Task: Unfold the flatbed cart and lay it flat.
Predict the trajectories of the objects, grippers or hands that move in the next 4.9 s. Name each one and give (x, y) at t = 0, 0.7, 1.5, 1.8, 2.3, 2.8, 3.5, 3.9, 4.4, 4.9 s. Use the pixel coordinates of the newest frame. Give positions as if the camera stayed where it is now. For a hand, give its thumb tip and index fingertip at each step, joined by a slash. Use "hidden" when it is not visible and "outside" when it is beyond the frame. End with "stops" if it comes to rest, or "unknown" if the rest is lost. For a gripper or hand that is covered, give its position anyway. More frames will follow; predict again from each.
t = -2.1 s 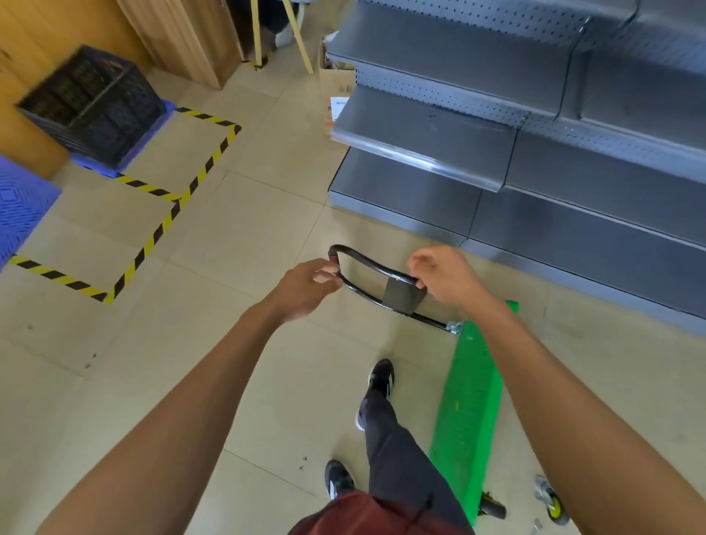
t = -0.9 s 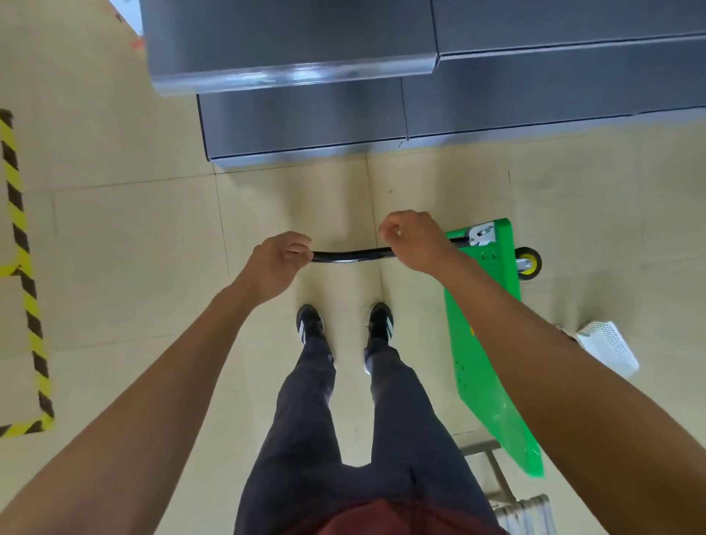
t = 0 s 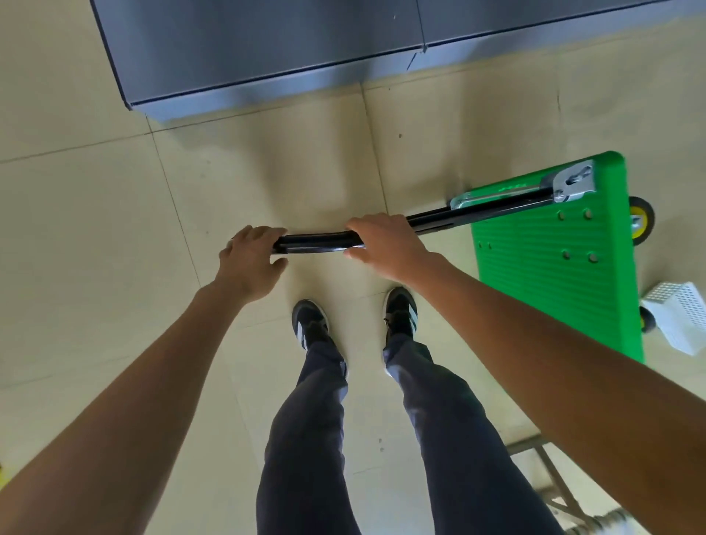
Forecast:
green flatbed cart with black handle: (535, 270) (547, 296) (550, 313) (593, 310) (702, 283) outside outside outside outside outside
left hand: (284, 258)/(284, 231) (284, 274)/(280, 260) (304, 233)/(316, 196) (347, 190)/(377, 139) (444, 103)/(492, 41) (663, 56)/outside outside outside outside outside
right hand: (346, 248)/(353, 236) (365, 266)/(365, 248) (417, 228)/(408, 201) (485, 206)/(467, 177) (585, 155)/(587, 121) outside outside outside outside outside

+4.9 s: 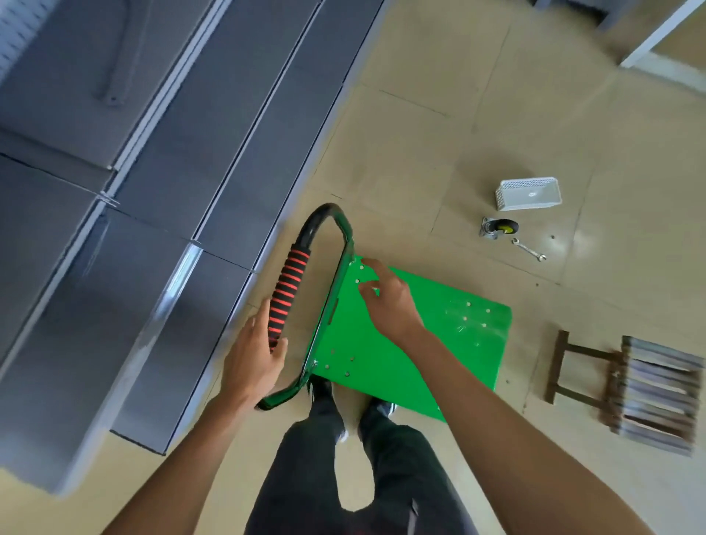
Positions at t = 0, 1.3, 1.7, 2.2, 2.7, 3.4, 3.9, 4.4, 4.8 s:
green flatbed cart with black handle: (403, 342) (434, 354) (486, 377) (471, 378) (395, 349) (390, 352) (464, 383) (469, 384) (413, 360)
left hand: (289, 337)/(265, 295) (352, 371)/(345, 321) (405, 392)/(401, 345) (389, 386)/(387, 338) (287, 352)/(285, 307) (290, 351)/(291, 311) (383, 386)/(383, 341) (381, 385)/(380, 341) (308, 360)/(307, 320)
right hand: (364, 284)/(361, 262) (361, 307)/(375, 272) (419, 342)/(429, 302) (401, 335)/(413, 298) (298, 305)/(316, 265) (299, 306)/(315, 271) (394, 341)/(408, 304) (393, 338)/(407, 303) (323, 318)/(335, 282)

